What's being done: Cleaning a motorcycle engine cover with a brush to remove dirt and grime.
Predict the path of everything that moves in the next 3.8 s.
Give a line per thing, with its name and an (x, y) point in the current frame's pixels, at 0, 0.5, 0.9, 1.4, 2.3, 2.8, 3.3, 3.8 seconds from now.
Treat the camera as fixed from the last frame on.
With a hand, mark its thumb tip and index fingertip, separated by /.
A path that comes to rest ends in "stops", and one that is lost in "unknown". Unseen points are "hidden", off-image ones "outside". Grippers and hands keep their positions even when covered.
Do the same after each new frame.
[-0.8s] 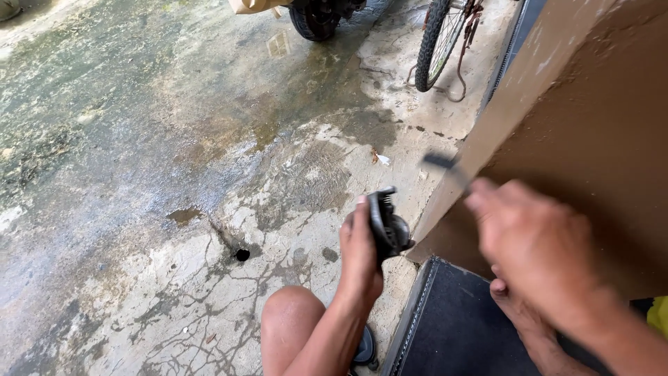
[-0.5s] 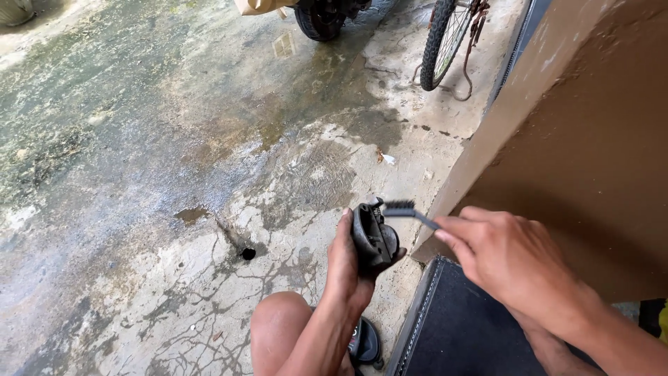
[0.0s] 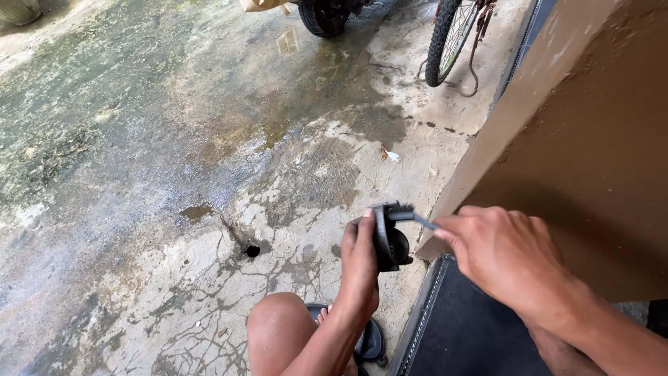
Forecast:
dark metal engine cover: (389, 239) (376, 223) (386, 217) (403, 223) (403, 225) (413, 237) (416, 239) (396, 231)
small dark gray brush: (420, 219) (405, 241) (415, 244) (424, 236) (424, 238) (434, 256) (439, 272) (409, 259)
left hand: (366, 213)/(378, 222) (346, 199)/(370, 207) (359, 194)/(385, 196) (375, 199)/(399, 200) (378, 200)/(396, 203) (392, 216)/(404, 213) (397, 219)/(410, 216) (374, 206)/(383, 213)
right hand: (445, 228)/(444, 223) (435, 258)/(405, 232) (441, 265)/(415, 234) (445, 261)/(426, 234) (452, 269)/(428, 232) (450, 283)/(428, 252) (455, 291)/(428, 263) (455, 293)/(415, 257)

